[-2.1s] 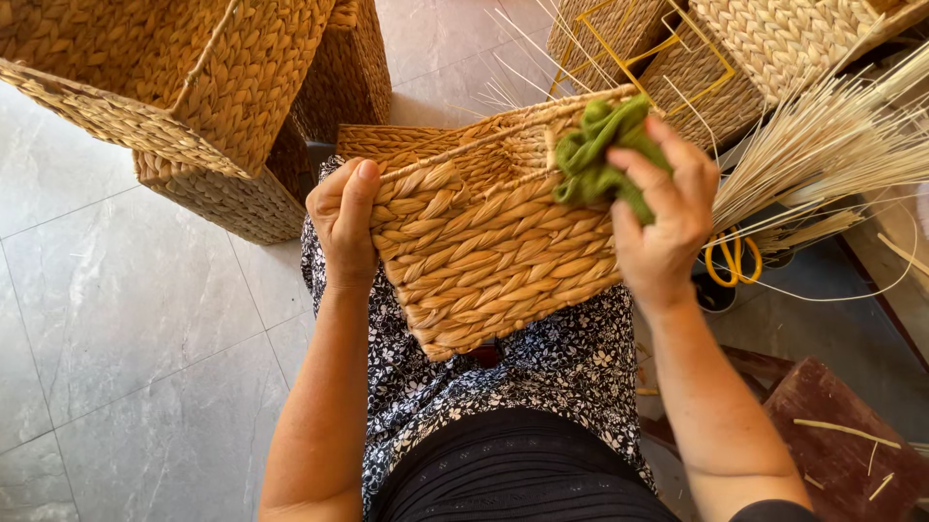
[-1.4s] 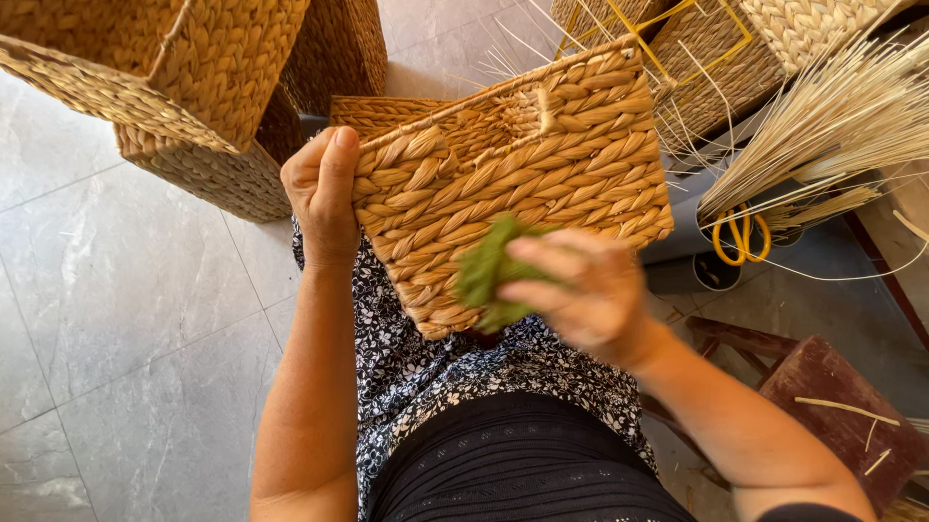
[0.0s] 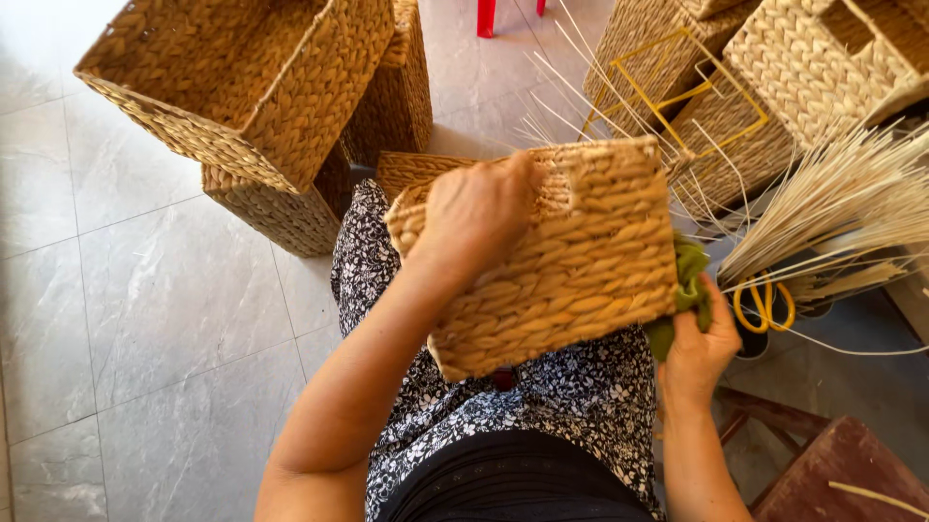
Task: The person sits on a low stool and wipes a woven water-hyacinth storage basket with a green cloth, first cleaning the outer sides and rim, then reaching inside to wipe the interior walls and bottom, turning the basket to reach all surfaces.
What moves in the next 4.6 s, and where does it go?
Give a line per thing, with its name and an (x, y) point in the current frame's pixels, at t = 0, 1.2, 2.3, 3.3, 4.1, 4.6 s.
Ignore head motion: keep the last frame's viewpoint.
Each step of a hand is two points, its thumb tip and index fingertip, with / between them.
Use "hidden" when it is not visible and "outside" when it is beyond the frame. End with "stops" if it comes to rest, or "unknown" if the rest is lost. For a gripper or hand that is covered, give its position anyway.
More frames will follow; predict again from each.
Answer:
rectangular woven water-hyacinth basket: (537, 258) (505, 224) (492, 191) (486, 185) (482, 178) (487, 177)
green cloth: (682, 293) (678, 204) (376, 158) (483, 119) (634, 151) (397, 190)
left hand: (534, 171)/(525, 177) (345, 173)/(364, 165) (375, 183)/(374, 150) (371, 183)/(366, 138) (386, 98)/(366, 58) (396, 105)/(368, 73)
right hand: (679, 298)/(700, 272) (677, 194)/(674, 171) (392, 190)/(372, 156) (507, 142)/(488, 120) (638, 160)/(642, 127) (406, 225)/(385, 193)

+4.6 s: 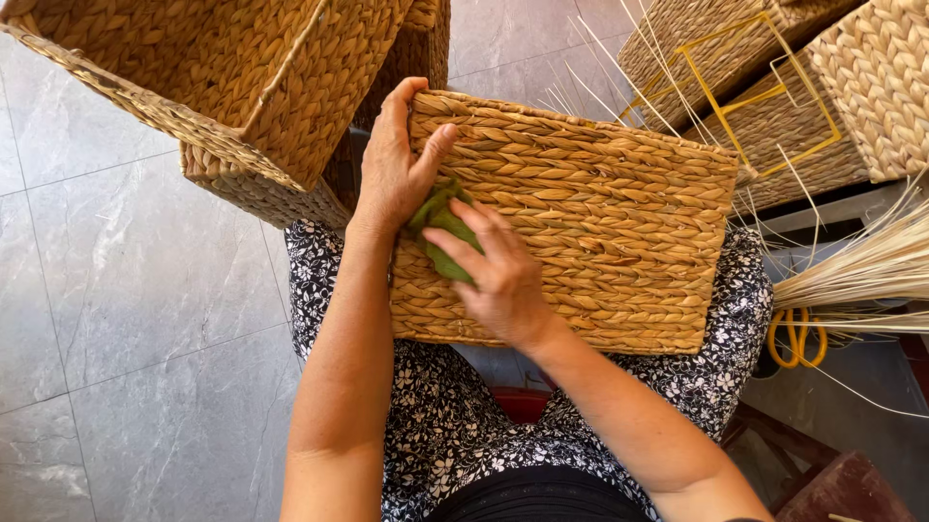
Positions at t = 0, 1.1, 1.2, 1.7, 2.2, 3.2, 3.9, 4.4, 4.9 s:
rectangular woven water-hyacinth basket: (559, 225) (552, 230) (547, 230) (550, 234) (541, 237) (543, 238) (550, 240) (549, 236) (547, 244)
green cloth: (447, 232) (511, 288) (599, 296) (449, 309) (654, 282) (706, 200) (554, 162) (576, 190) (529, 228)
left hand: (454, 125)/(417, 76) (450, 131)/(418, 95) (448, 136)/(417, 98) (437, 127)/(418, 99) (427, 130)/(409, 103) (404, 118)/(408, 101) (391, 116)/(416, 105) (396, 118)/(419, 103) (372, 129)/(409, 111)
right hand: (455, 273)/(435, 238) (530, 316)/(517, 301) (614, 316)/(603, 301) (462, 335)/(451, 324) (669, 300)/(662, 275) (714, 219)/(719, 177) (581, 192)/(562, 169) (584, 216)/(573, 194) (559, 258)/(538, 247)

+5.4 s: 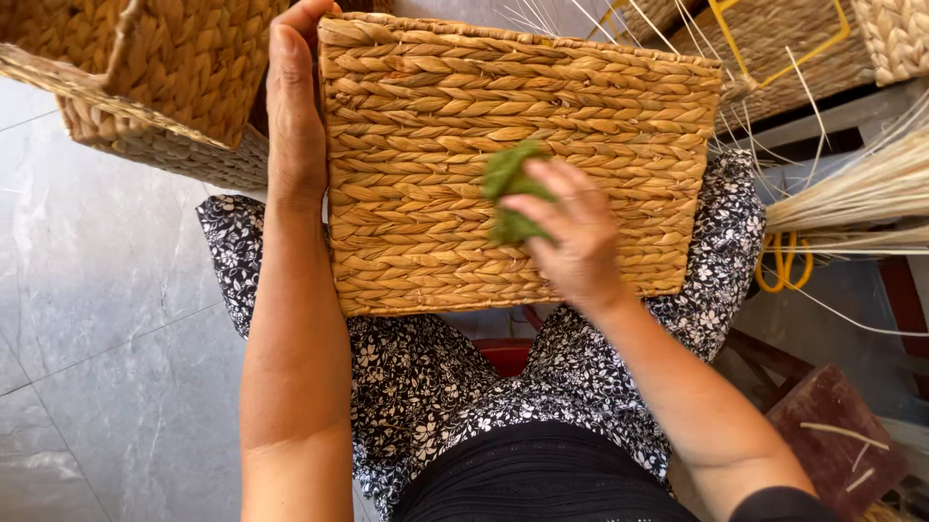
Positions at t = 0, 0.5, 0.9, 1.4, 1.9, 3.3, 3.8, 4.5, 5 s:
rectangular woven water-hyacinth basket: (515, 171) (507, 171) (511, 174) (514, 173) (511, 183) (591, 316) (589, 378) (565, 303) (581, 263)
green cloth: (514, 193) (509, 244) (585, 261) (379, 288) (598, 249) hidden hidden (821, 287) (851, 290)
left hand: (274, 43)/(329, 18) (275, 51)/(321, 19) (286, 48)/(329, 27) (270, 47)/(323, 21) (274, 53)/(324, 31) (182, 355)/(208, 300) (260, 284)/(282, 266) (312, 342)/(207, 259) (320, 375)/(248, 341)
right hand: (526, 218)/(512, 203) (531, 265)/(514, 260) (587, 280)/(572, 267) (407, 309)/(375, 307) (604, 271)/(594, 248) (850, 206)/(856, 164) (884, 306)/(886, 275) (872, 281)/(861, 259) (886, 279)/(877, 267)

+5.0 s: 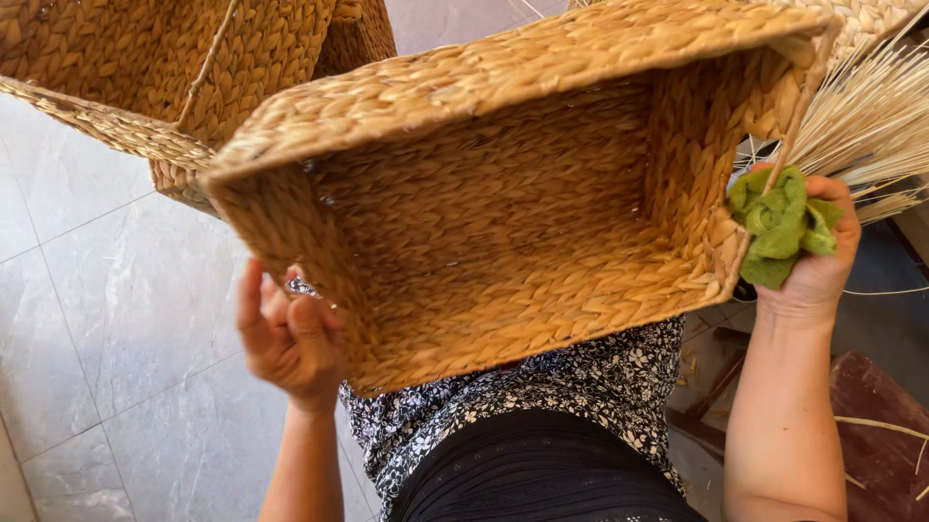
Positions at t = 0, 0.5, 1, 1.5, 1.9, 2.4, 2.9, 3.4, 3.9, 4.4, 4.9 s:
green cloth: (780, 222) (488, 255) (523, 246) (495, 249) (441, 288) (530, 246) (457, 283) (517, 240) (472, 261) (509, 242) (477, 257)
left hand: (302, 298)/(248, 265) (357, 283)/(308, 250) (360, 305)/(310, 274) (367, 273)/(324, 241) (368, 268)/(320, 232) (364, 264)/(318, 229) stops
right hand: (806, 205)/(794, 197) (530, 269)/(506, 235) (542, 263)/(533, 249) (502, 256)/(505, 248) (455, 297)/(440, 271) (537, 251)/(542, 232) (474, 290)/(456, 271) (525, 255)/(520, 234) (486, 270)/(475, 244) (519, 256)/(518, 229) (495, 265)/(485, 246)

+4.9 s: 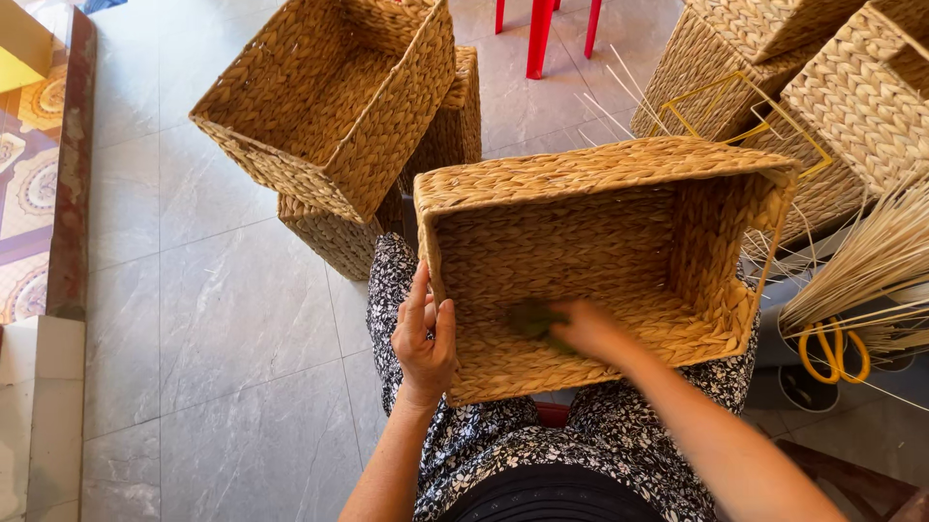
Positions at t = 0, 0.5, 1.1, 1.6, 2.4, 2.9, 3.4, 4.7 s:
rectangular woven water-hyacinth basket: (592, 267) (595, 269) (591, 265) (596, 266) (595, 266) (587, 256) (578, 246) (580, 251)
green cloth: (537, 322) (577, 310) (602, 311) (504, 342) (593, 322) (502, 283) (502, 217) (628, 249)
left hand: (447, 302)/(418, 266) (449, 295)/(422, 258) (448, 300)/(421, 263) (448, 297)/(421, 260) (450, 294)/(419, 257) (441, 290)/(415, 250) (430, 299)/(416, 239) (436, 308)/(430, 242)
right hand: (554, 331)/(545, 313) (584, 322)/(580, 300) (615, 319)/(605, 295) (509, 342)/(497, 321) (591, 323)/(591, 304) (510, 279)/(508, 255) (526, 232)/(509, 207) (634, 278)/(641, 245)

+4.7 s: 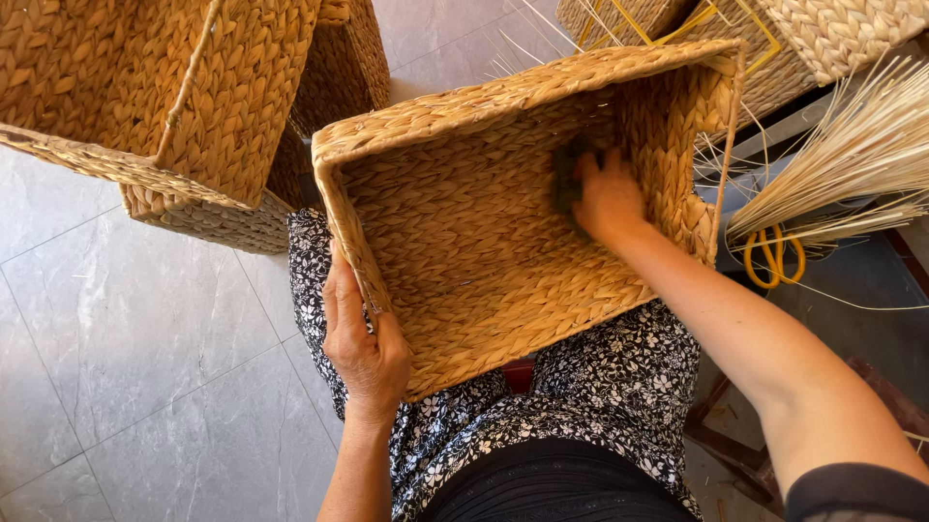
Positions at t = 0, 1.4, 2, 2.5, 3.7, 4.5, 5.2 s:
green cloth: (569, 177) (378, 255) (562, 165) (376, 195) (525, 200) (393, 290) (535, 160)
right hand: (579, 208)/(583, 170) (398, 279)/(384, 263) (567, 176)/(579, 142) (404, 204)/(366, 176) (551, 200)/(537, 180) (413, 296)/(396, 278) (535, 172)/(557, 131)

